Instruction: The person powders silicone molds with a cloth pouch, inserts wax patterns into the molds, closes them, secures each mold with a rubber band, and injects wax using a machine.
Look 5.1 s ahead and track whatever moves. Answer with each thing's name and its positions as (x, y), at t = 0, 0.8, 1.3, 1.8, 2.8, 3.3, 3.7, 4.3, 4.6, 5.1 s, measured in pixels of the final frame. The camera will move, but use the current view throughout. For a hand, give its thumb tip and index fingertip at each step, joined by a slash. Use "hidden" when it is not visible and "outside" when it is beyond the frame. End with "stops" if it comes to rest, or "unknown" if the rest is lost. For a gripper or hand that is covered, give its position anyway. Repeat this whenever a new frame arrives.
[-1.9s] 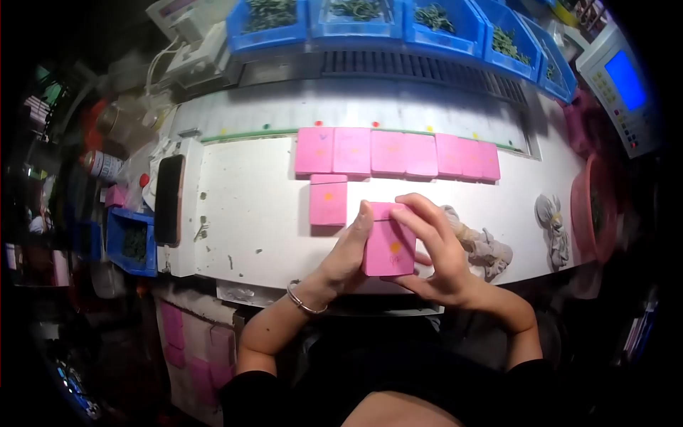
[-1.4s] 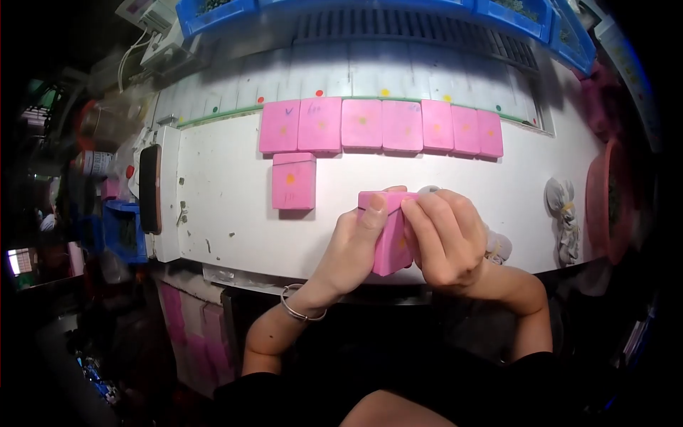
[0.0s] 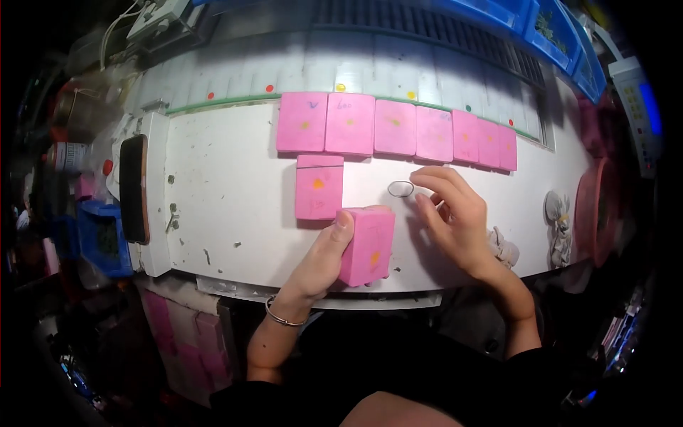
pink silicone mold: (367, 247) (418, 236) (428, 256) (453, 245) (452, 260) (433, 265) (429, 265) (423, 275) (434, 254) (439, 249)
green wax ring pattern: hidden (411, 222) (421, 234) (455, 234) (470, 237) (463, 233) (462, 240) (460, 253) (460, 258) (461, 264)
left hand: (344, 209)/(383, 222) (376, 197)/(428, 204) (384, 202)/(432, 215) (441, 234)/(451, 240) (469, 243)/(476, 206) (454, 211)/(459, 207) (455, 221)/(455, 231) (447, 234)/(449, 235) (452, 243)/(456, 226) (455, 260)/(457, 224)
right hand: (414, 209)/(416, 187) (414, 273)/(451, 230) (431, 258)/(443, 230) (453, 282)/(461, 259) (480, 190)/(438, 183) (439, 254)/(452, 205) (439, 250)/(448, 224) (438, 251)/(446, 236) (449, 267)/(457, 238) (473, 238)/(465, 238)

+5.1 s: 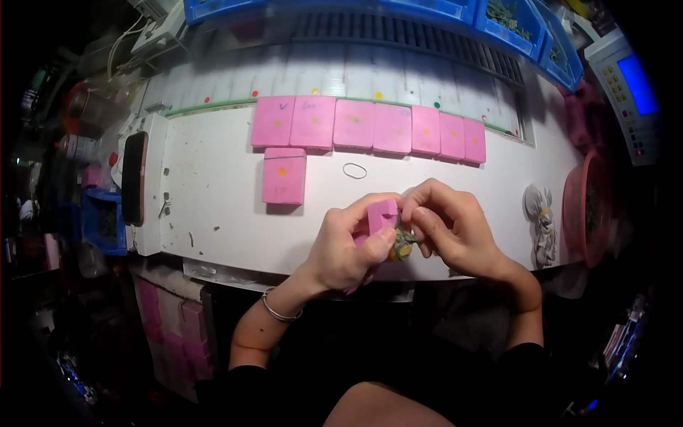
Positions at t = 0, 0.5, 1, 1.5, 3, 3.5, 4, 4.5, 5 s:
pink silicone mold: (378, 224) (384, 222) (383, 225) (383, 224) (382, 261) (370, 250) (365, 262) (351, 262) (350, 258)
green wax ring pattern: (403, 240) (408, 238) (408, 242) (406, 243) (418, 238) (406, 233) (391, 246) (389, 246) (370, 214)
left hand: (391, 233)/(401, 203) (398, 229)/(405, 199) (397, 232)/(403, 208) (397, 232)/(404, 210) (420, 256)/(423, 224) (407, 244)/(413, 212) (379, 250)/(401, 229) (380, 254)/(394, 230) (372, 230)/(381, 209)
right hand: (416, 215)/(406, 214) (421, 201)/(412, 206) (409, 213)/(413, 211) (405, 215)/(411, 213) (430, 241)/(444, 213) (429, 243)/(425, 230) (404, 248)/(408, 243) (404, 246)/(416, 269) (411, 251)/(411, 252)

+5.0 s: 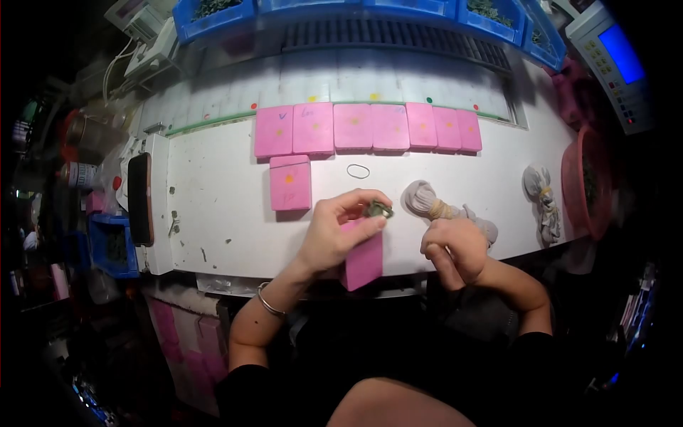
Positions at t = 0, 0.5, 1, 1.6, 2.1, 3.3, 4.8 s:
pink silicone mold: (363, 254) (380, 252) (377, 224) (398, 227) (405, 247) (379, 220) (369, 191)
green wax ring pattern: (378, 210) (397, 194) outside hidden hidden hidden hidden
grey cloth powder pouch: (446, 212) (446, 212) (446, 212) (446, 212) (446, 212) (391, 198) (406, 237)
left hand: (381, 225)/(388, 205) (394, 199)/(403, 209) (360, 165)/(376, 173) (339, 156)/(411, 175) (400, 213)/(423, 187) (368, 177)/(384, 166) (332, 153)/(374, 159)
right hand: (421, 241)/(421, 241) (406, 206)/(407, 193) outside (433, 192)/(420, 178) (441, 185)/(418, 174) (428, 241)/(391, 202) (421, 269)/(397, 249)

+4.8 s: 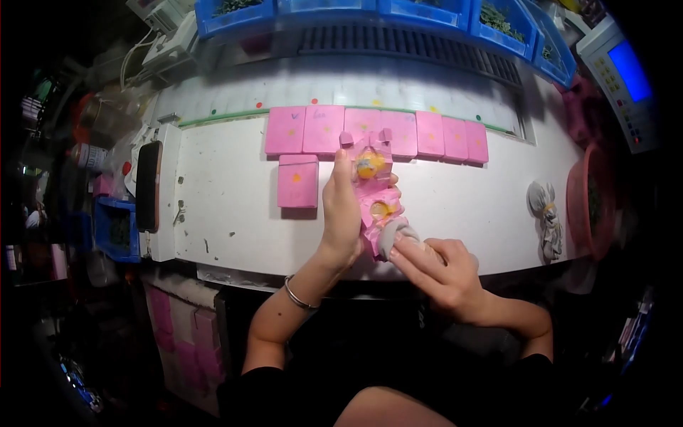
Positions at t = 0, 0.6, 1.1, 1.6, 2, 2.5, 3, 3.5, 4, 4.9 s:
pink silicone mold: (375, 194) (384, 186) (387, 186) (392, 189) (393, 192) (410, 212) (384, 214) (333, 223) (324, 235) (321, 241)
thin black rubber band: (364, 172) (364, 172) (364, 172) (364, 172) (364, 172) (364, 172) (364, 172) (364, 169) (364, 166) (344, 221)
grey cloth powder pouch: (408, 241) (396, 219) (397, 222) (402, 222) (403, 220) (411, 225) (422, 231) (434, 239) stops
left hand: (341, 154)/(381, 163) (364, 176)/(355, 159) (369, 171)/(359, 161) (379, 171)/(368, 163) (370, 165)/(376, 168) (372, 192)/(401, 182) (380, 229)/(372, 191) (341, 236)/(340, 191) (347, 247)/(331, 213) (315, 230)/(316, 217)
right hand: (420, 275)/(397, 252) (428, 263)/(391, 226) (435, 265)/(397, 227) (429, 265)/(395, 229) (428, 261)/(395, 225) (421, 242)/(439, 219) (393, 231)/(395, 194) (347, 229)/(348, 199) (379, 181)/(380, 172) (348, 223)/(348, 223)

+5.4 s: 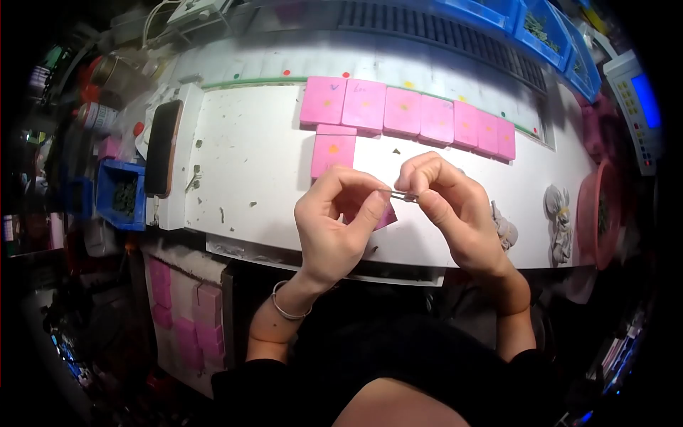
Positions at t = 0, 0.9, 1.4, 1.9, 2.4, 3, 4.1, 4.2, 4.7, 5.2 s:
pink silicone mold: (374, 213) (369, 219) (381, 223) (379, 220) (354, 191) (209, 37) hidden hidden hidden hidden
pink silicone mold: (333, 152) (333, 152) (333, 152) (333, 152) (333, 152) (329, 157) (390, 203) (392, 204) (398, 223) (378, 207)
thin black rubber band: (401, 195) (414, 197) (406, 212) (402, 211) (366, 189) hidden hidden hidden hidden hidden
thin black rubber band: (335, 135) (335, 135) (335, 135) (335, 135) (335, 135) hidden (388, 185) (390, 186) (440, 191) (389, 160)
left hand: (387, 195)/(379, 187) (372, 227)/(358, 201) (387, 239)/(374, 187) (383, 237)/(384, 191) (356, 222)/(344, 161) (217, 43)/(203, 50) (400, 179)/(417, 198) (406, 185)/(418, 204) (411, 209)/(412, 232) (379, 187)/(394, 203)
right hand: (417, 198)/(412, 200) (408, 208)/(409, 194) (395, 220)/(390, 190) (392, 224)/(392, 199) (366, 183)/(364, 165) (334, 190)/(322, 131) (427, 205)/(429, 168) (427, 207)/(431, 172) (449, 187)/(449, 187) (405, 226)/(410, 156)

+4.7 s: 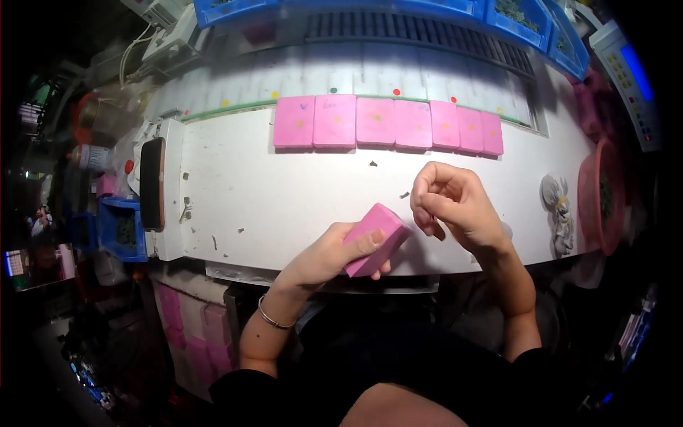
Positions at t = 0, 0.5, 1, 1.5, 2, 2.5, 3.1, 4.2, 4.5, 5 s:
pink silicone mold: (376, 240) (357, 224) (366, 220) (364, 223) (349, 224) (351, 218) (380, 249) (381, 243) (382, 247) (384, 257)
thin black rubber band: (418, 203) (363, 176) (312, 170) stops
green wax ring pattern: hidden hidden hidden (349, 207) (338, 199) (347, 193) (392, 225) (392, 205) (395, 214) (400, 220)
left hand: (381, 229)/(391, 248) (350, 208)/(373, 219) (356, 208)/(376, 196) (314, 202)/(368, 191) (297, 182)/(358, 183) (302, 176)/(359, 179) (349, 218)/(379, 148) (366, 180)/(401, 182) (377, 189)/(404, 198) (382, 195)/(414, 210)
right hand: (421, 202)/(421, 202) (379, 246)/(374, 176) (373, 244)/(371, 195) (364, 259)/(387, 236) (365, 274)/(363, 262) (347, 301)/(348, 263) (417, 156)/(380, 185) (379, 224)/(399, 199) (384, 226)/(401, 206) (385, 243)/(401, 209)

